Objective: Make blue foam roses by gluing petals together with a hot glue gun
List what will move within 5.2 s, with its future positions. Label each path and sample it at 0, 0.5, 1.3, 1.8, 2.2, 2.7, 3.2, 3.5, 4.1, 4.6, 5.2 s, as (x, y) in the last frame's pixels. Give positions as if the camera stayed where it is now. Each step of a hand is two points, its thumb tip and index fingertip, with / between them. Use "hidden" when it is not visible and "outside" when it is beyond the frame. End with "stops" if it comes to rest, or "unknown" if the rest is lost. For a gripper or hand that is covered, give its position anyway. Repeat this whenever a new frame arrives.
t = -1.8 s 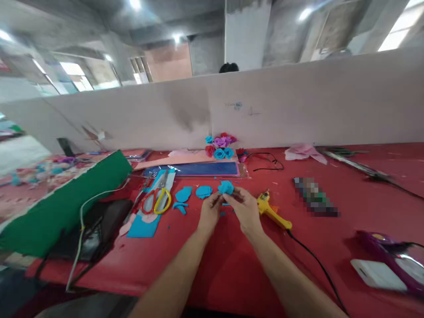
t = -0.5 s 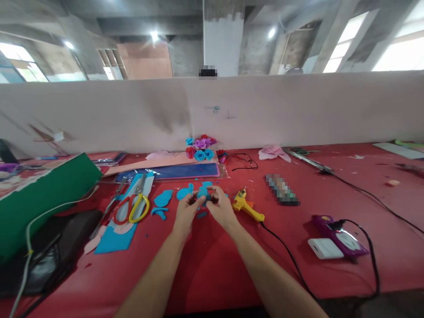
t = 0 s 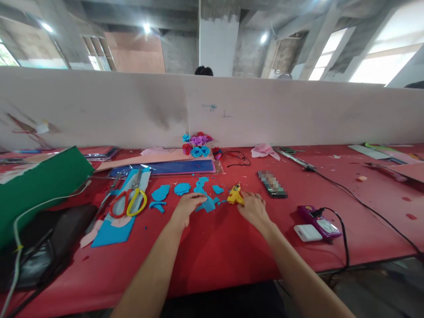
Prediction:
yellow hot glue gun: (237, 197) (244, 201) (235, 223) (235, 224) (237, 222) (239, 218) (241, 204) (244, 206) (252, 211) stops
blue foam rose bud: (199, 207) (207, 212) (207, 212) (208, 213) (208, 212) (209, 213) (201, 205) (198, 193) (192, 179) (192, 179) (197, 185)
blue foam petal: (209, 204) (213, 216) (211, 215) (212, 216) (211, 215) (212, 215) (208, 206) (207, 201) (206, 190) (205, 186) (207, 186)
left hand: (208, 198)/(206, 198) (212, 210)/(208, 208) (209, 212)/(208, 211) (210, 213)/(209, 211) (209, 215)/(208, 211) (209, 215)/(208, 211) (206, 204)/(204, 201) (205, 200)/(203, 190) (194, 184)/(197, 188) (195, 187)/(193, 188) (200, 193)/(198, 192)
right hand: (241, 204)/(239, 194) (249, 208)/(246, 201) (227, 229)/(233, 242) (227, 229)/(233, 243) (229, 227)/(240, 243) (231, 223)/(242, 238) (248, 211)/(248, 204) (215, 195)/(211, 188) (213, 183)/(211, 181) stops

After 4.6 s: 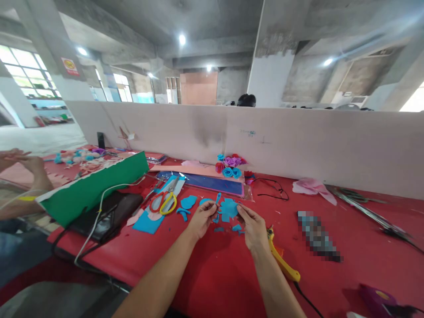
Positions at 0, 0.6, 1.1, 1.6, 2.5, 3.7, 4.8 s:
blue foam rose bud: (218, 198) (222, 206) (224, 208) stops
left hand: (219, 207)/(217, 207) (222, 214)/(220, 213) (224, 215)/(223, 213) (226, 217)/(225, 216) stops

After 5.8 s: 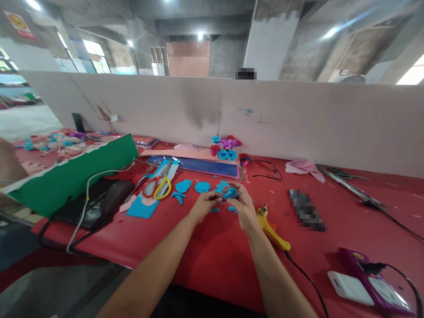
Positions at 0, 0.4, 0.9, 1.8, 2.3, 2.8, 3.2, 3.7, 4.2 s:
right hand: (228, 199)/(229, 184) (231, 196)/(233, 181) (229, 193)/(233, 182) (231, 192)/(235, 183) (228, 194)/(227, 192) (226, 194)/(224, 194) (225, 194)/(223, 195) (225, 195)/(223, 194) (225, 196)/(220, 194)

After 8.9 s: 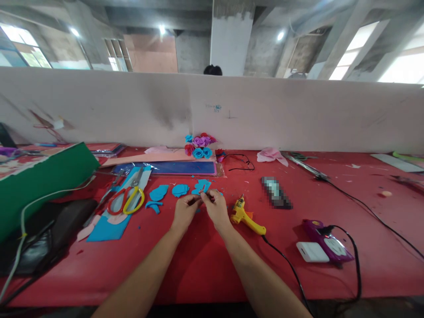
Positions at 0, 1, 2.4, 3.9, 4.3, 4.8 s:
blue foam rose bud: (203, 187) (203, 187) (203, 187) (204, 187) (215, 184) (199, 189)
right hand: (202, 193)/(200, 198) (202, 193)/(201, 196) (201, 193)/(201, 196) (203, 192)/(200, 197) (211, 190)/(207, 195) (200, 194)/(199, 203)

